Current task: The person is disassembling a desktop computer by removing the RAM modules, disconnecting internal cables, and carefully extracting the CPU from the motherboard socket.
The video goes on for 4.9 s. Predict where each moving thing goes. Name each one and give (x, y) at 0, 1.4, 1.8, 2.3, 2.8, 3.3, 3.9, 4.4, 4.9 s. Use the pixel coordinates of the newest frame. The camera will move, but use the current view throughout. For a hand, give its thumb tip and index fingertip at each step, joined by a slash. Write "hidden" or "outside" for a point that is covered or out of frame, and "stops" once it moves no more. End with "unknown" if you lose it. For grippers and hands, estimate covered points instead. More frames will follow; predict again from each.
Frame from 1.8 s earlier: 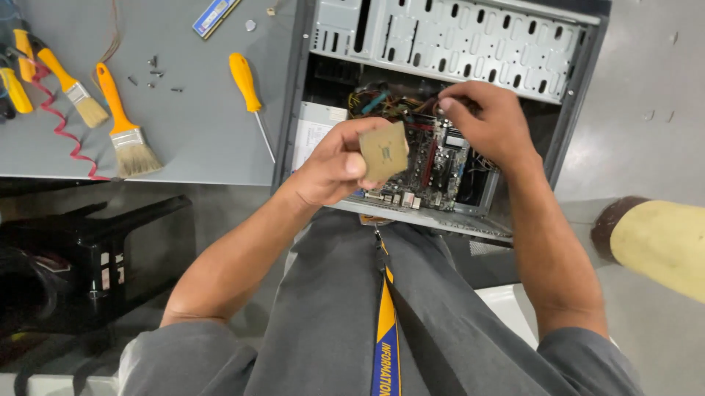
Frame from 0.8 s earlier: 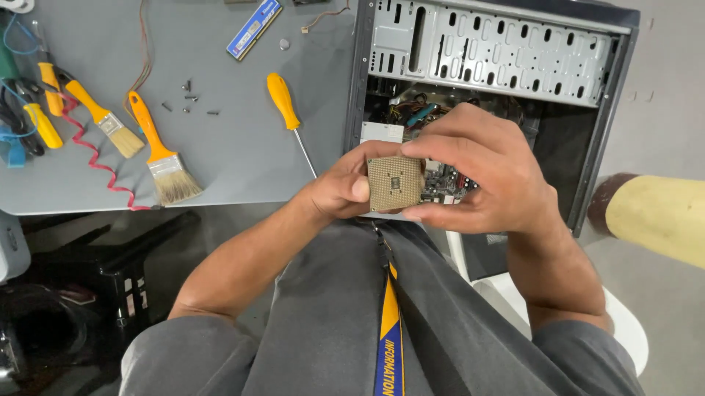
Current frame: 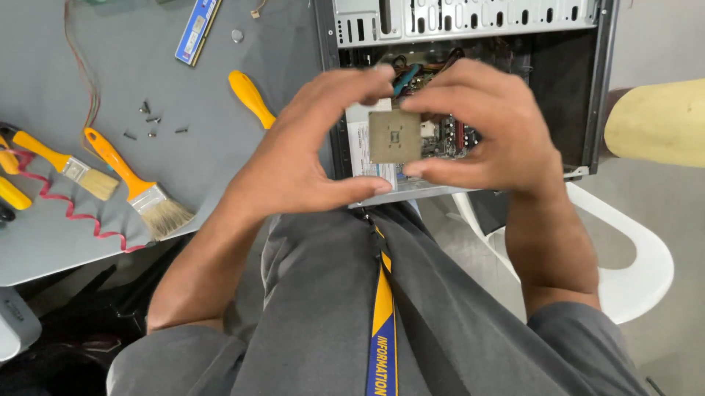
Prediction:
square gold CPU chip: (394, 136) outside outside outside outside outside hidden hidden hidden
open desktop computer case: (465, 61) (465, 61) (465, 61) (464, 57) (460, 57) (485, 54) (464, 55) stops
bundle of multicolored power cables: (416, 73) (416, 73) (416, 73) (416, 73) (416, 73) (416, 58) (410, 57) (401, 59) (410, 62)
left hand: (391, 182)/(387, 73) outside (283, 57)/(241, 19) (365, 96)/(320, 65) (434, 108)/(416, 90) (393, 67)/(379, 72) (402, 62)/(386, 62) (396, 61)/(383, 57) (401, 69)/(387, 67)
right hand: (402, 172)/(403, 105) (452, 144)/(451, 136) (437, 143)/(440, 131) (594, 96)/(596, 116) (583, 98)/(586, 119) (592, 98)/(592, 117) (437, 92)/(437, 64) (435, 76)/(433, 79) (429, 88)/(444, 84)

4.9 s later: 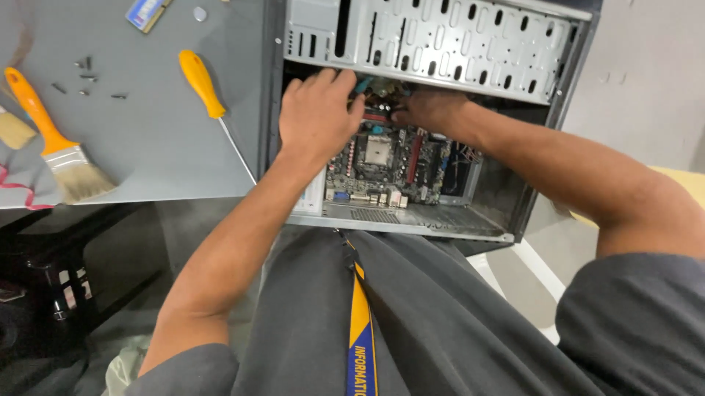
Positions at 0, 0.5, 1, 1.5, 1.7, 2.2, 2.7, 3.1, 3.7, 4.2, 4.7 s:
bundle of multicolored power cables: (378, 90) (382, 91) (378, 89) (383, 90) (379, 113) (407, 127) (389, 86) (398, 95) (379, 80) (379, 88) (379, 93)
left hand: (360, 97)/(347, 91) (362, 99)/(349, 96) (360, 96)/(347, 93) (366, 99)/(354, 99) (363, 91)/(356, 89) (406, 106)/(402, 103) (437, 151)/(437, 99) (435, 180)/(453, 129) (365, 182)/(385, 165) (303, 147)/(275, 121) (303, 145)/(276, 119)
right hand: (394, 120)/(411, 119) (391, 119)/(404, 119) (397, 118)/(410, 119) (418, 115)/(418, 106) (418, 149)/(429, 138) (414, 179)/(412, 153) (424, 99)/(422, 83) (430, 96)/(435, 83) (412, 91)/(415, 71) (403, 105)/(410, 78) (395, 115)/(392, 108)

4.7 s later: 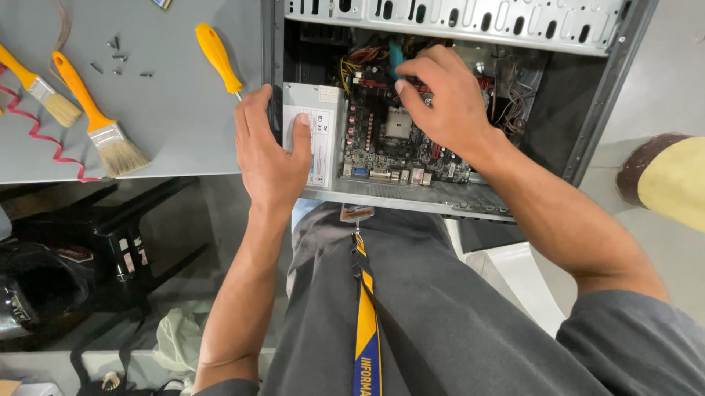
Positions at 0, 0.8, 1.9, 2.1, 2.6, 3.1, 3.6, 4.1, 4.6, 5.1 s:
bundle of multicolored power cables: (386, 57) (379, 54) (373, 53) (356, 58) (358, 56) (358, 58) (353, 60) (362, 55) (362, 54) (354, 58)
right hand: (402, 82)/(400, 74) (452, 33)/(467, 4) (353, 94)/(346, 87) (361, 77)/(358, 75) (374, 67)/(369, 69) (376, 73)/(371, 73) (355, 87)/(354, 80) (355, 92)/(352, 85) (354, 99)/(359, 87) (359, 86)/(358, 79)

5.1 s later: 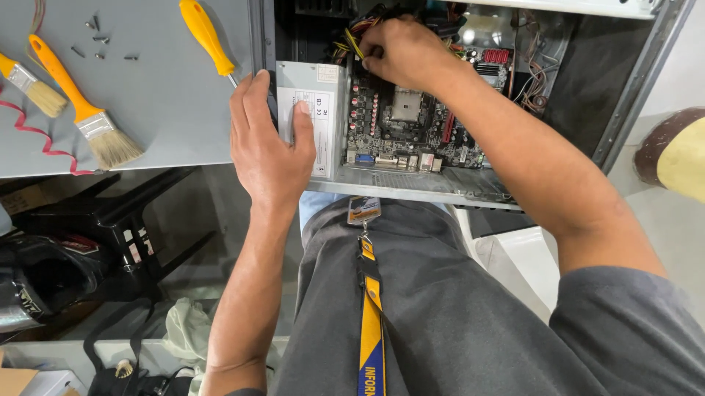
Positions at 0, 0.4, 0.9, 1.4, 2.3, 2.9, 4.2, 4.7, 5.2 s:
open desktop computer case: (446, 57) (446, 57) (449, 51) (484, 37) (485, 35) (443, 34) (444, 41) (430, 37) (435, 4)
bundle of multicolored power cables: (358, 33) (360, 32) (389, 19) stops
left hand: (297, 103)/(265, 75) (296, 104)/(264, 76) (300, 101)/(271, 72) (313, 98)/(279, 69) (312, 100)/(274, 69) (294, 108)/(260, 72) (275, 101)/(247, 69) (282, 101)/(262, 78) (265, 102)/(240, 95)
right hand: (365, 65)/(363, 57) (363, 73)/(364, 68) (401, 68)/(392, 63) (593, 100)/(582, 98) (602, 93)/(590, 92) (370, 98)/(366, 67) (386, 112)/(386, 96) (432, 153)/(441, 165) (388, 202)/(387, 202)

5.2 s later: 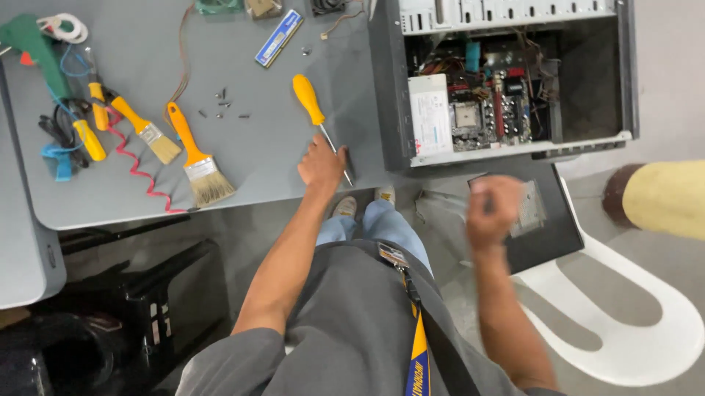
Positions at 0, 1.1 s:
open desktop computer case: (509, 49) (493, 95)
yellow-handled long screwdriver: (318, 120) (451, 259)
left hand: (343, 149)/(322, 146) (431, 176)/(451, 128)
right hand: (482, 183)/(475, 189) (461, 275)/(454, 261)

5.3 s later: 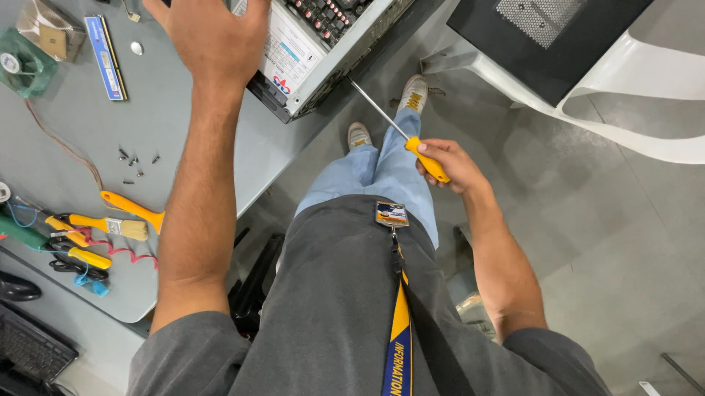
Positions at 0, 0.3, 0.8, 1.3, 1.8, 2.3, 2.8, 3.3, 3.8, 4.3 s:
right hand: (417, 146)/(406, 152) (416, 147)/(407, 156) (409, 150)/(417, 138) (412, 155)/(410, 142) (411, 144)/(391, 153) (409, 151)/(409, 131) (426, 163)/(411, 164) (408, 155)/(408, 150) (412, 162)/(418, 126) (412, 170)/(417, 142)

